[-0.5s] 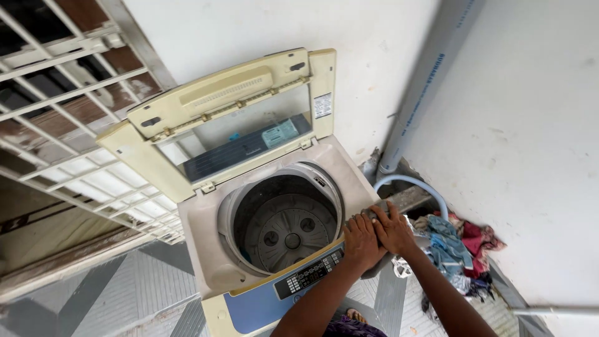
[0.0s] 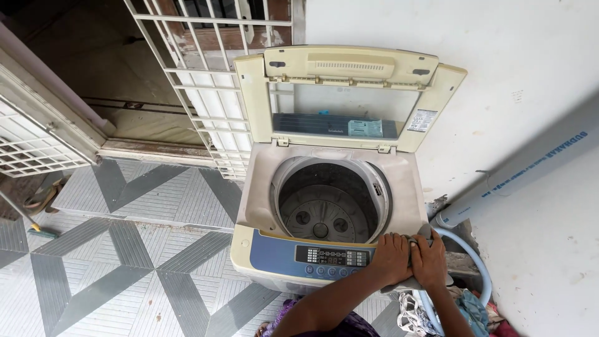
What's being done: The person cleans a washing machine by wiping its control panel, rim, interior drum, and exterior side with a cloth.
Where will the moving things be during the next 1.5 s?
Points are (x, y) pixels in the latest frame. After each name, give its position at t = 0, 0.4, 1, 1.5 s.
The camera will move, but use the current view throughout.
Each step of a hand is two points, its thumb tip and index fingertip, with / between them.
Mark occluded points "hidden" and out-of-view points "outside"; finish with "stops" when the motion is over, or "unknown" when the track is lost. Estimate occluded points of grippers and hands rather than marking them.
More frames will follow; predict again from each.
grey cleaning cloth: (418, 261) (369, 267) (302, 248) (388, 263)
left hand: (414, 265)/(402, 237) (352, 270)/(344, 238) (282, 248)/(270, 222) (368, 266)/(358, 231)
right hand: (414, 243)/(413, 234) (349, 247)/(355, 238) (275, 232)/(279, 225) (362, 248)/(363, 243)

